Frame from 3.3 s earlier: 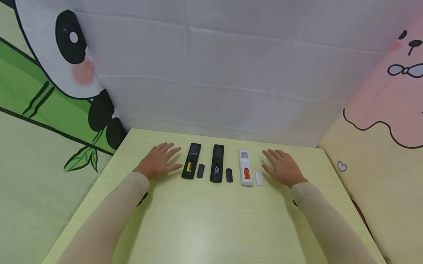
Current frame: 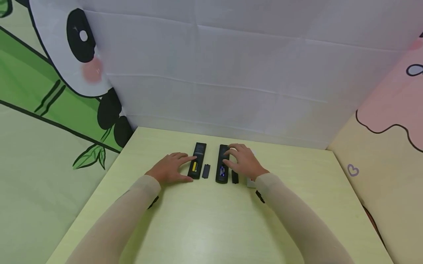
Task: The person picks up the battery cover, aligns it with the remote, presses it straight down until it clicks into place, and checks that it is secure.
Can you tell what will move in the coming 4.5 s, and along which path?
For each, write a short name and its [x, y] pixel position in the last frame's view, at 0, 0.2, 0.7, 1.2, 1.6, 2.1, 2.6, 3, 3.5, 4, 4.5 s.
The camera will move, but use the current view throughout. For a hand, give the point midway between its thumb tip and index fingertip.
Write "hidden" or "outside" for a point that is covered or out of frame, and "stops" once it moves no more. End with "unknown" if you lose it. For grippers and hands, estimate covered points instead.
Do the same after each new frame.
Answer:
right hand: [218, 159] [214, 160] [208, 163] [204, 165] [203, 165] [201, 164] [201, 164] [198, 163] [198, 160] stops

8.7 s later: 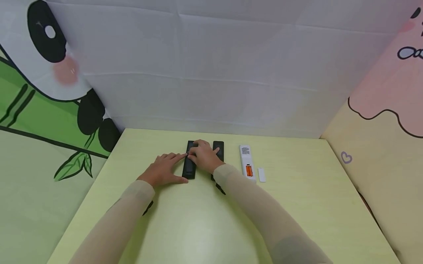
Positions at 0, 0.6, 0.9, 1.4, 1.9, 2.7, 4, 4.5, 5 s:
left hand: [182, 167] [182, 166] [182, 166] [182, 167] [182, 167] [182, 167] [189, 160] [193, 160] [199, 161]
right hand: [183, 157] [184, 157] [185, 158] [184, 158] [184, 159] [183, 159] [190, 153] [202, 150] [212, 152]

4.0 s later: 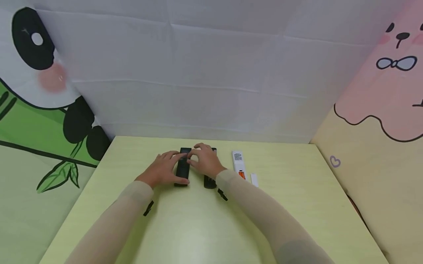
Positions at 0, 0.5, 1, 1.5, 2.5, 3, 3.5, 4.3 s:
left hand: [181, 166] [185, 167] [192, 168] [198, 171] [203, 174] stops
right hand: [182, 160] [195, 157] [205, 158] [209, 163] [214, 169] stops

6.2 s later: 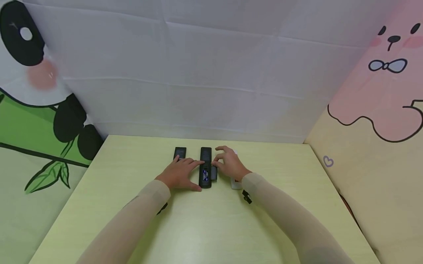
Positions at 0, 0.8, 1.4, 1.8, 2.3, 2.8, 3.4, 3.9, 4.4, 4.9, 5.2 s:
black battery cover: [214, 173] [210, 173] [208, 173] [206, 174] stops
right hand: [207, 164] [203, 164] [202, 164] stops

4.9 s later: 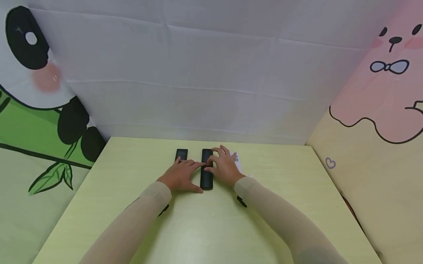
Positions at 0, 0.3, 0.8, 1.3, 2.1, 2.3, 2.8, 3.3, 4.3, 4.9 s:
right hand: [201, 168] [201, 168] [201, 167] [201, 167] [206, 163] [209, 162] [217, 162] [223, 161] [237, 164] [243, 172]

